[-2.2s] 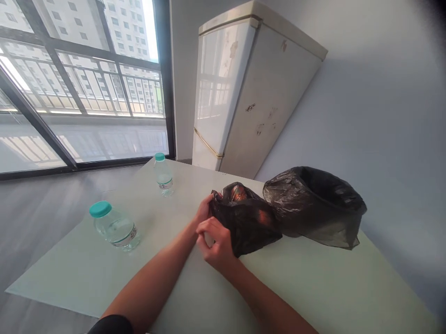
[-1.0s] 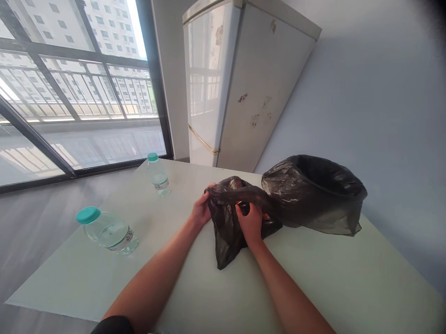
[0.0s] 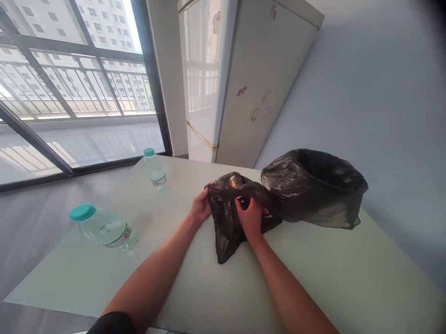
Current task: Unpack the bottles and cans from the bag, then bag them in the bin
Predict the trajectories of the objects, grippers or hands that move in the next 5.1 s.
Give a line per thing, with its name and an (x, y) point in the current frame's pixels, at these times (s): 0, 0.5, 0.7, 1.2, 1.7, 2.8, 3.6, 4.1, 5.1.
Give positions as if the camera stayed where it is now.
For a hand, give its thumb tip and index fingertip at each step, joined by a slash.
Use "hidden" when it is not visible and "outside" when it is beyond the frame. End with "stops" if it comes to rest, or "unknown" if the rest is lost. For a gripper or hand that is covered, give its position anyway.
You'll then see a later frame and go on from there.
orange soda can: (242, 198) (244, 200) (245, 203) (245, 207) (239, 211) (238, 213) (238, 212) (238, 213) (238, 221)
right hand: (238, 199)/(246, 193) (241, 201)/(246, 197) (243, 201)/(250, 194) (238, 203)/(248, 196) (233, 204)/(238, 201) (234, 207)/(240, 209) (234, 206)/(239, 207) (234, 206)/(237, 204) (229, 212)/(234, 214)

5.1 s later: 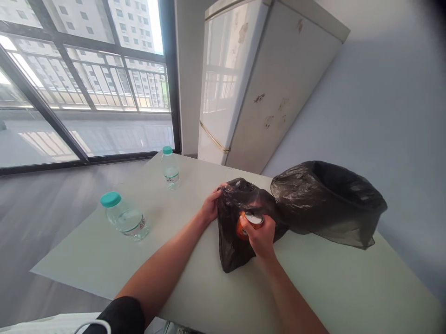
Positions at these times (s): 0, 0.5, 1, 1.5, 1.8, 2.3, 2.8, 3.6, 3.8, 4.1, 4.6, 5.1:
black plastic bag: (241, 218) (248, 216) (255, 219) (255, 217) (256, 217) (254, 218) (255, 219) (247, 222) stops
orange soda can: (249, 225) (219, 264) (195, 185) (199, 187) (200, 187) (203, 184) stops
orange soda can: hidden hidden hidden hidden hidden hidden hidden (266, 207) (266, 213) (262, 211) (263, 219) (256, 219)
left hand: (222, 192)/(226, 187) (228, 196)/(231, 196) (245, 208)/(238, 210) (242, 209)/(237, 212) (242, 210)/(239, 211) (242, 210)/(238, 211) (235, 200)/(235, 199) (224, 198)/(225, 195) unknown
right hand: (240, 215)/(245, 217) (206, 270)/(211, 259) (189, 175)/(199, 171) (194, 183)/(204, 177) (195, 186)/(205, 177) (194, 190)/(209, 180) (210, 223)/(209, 227) (260, 212)/(257, 205) (266, 215)/(269, 213) (256, 212)/(264, 208) (252, 219)/(260, 209) (245, 220)/(251, 211)

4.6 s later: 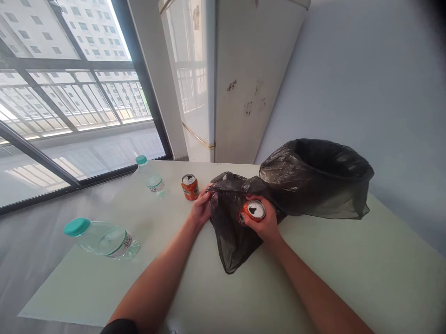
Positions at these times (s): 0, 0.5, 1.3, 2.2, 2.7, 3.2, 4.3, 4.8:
right hand: (242, 213)/(249, 201) (235, 217)/(241, 205) stops

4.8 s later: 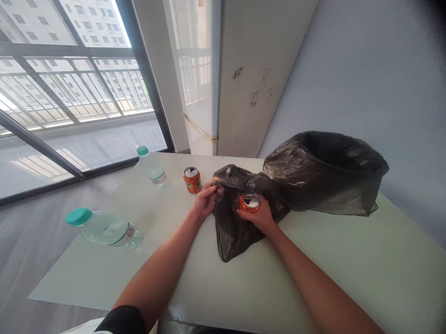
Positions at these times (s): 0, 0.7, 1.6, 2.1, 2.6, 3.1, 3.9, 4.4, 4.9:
black plastic bag: (238, 211) (241, 211) (242, 211) (246, 211) (249, 207) (246, 208) (271, 260) (265, 267) (261, 270)
orange soda can: (249, 203) (249, 209) (167, 221) (167, 226) (170, 236) (170, 228) stops
left hand: (217, 187)/(219, 183) (216, 187)/(219, 182) (228, 200)/(228, 197) (239, 212)/(243, 208) (239, 214)/(244, 209) (237, 243)/(242, 245) (192, 274)/(204, 250) (230, 261)/(228, 239) (212, 264)/(228, 240)
right hand: (236, 211)/(241, 201) (235, 215)/(241, 200) (147, 236)/(151, 213) (151, 243)/(158, 220) (158, 262)/(165, 214) (289, 235)/(282, 217) (377, 331)/(362, 329) (332, 331)/(318, 326) (290, 209)/(285, 206)

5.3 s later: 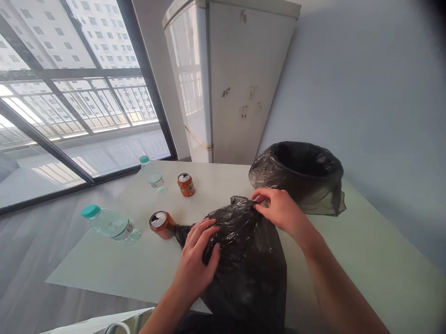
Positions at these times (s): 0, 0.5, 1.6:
black plastic bag: (244, 258) (252, 229) (260, 207)
left hand: (213, 244)/(219, 232) (265, 182)/(269, 169) (275, 162)/(274, 166)
right hand: (258, 205)/(252, 205) (265, 180)/(260, 184) (256, 185)/(273, 188)

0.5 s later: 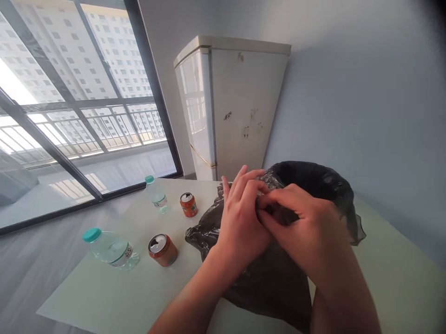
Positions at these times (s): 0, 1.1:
black plastic bag: (254, 264) (261, 240)
left hand: (268, 208)/(270, 195) (274, 191)/(275, 193)
right hand: (266, 208)/(261, 211) (256, 214)/(274, 218)

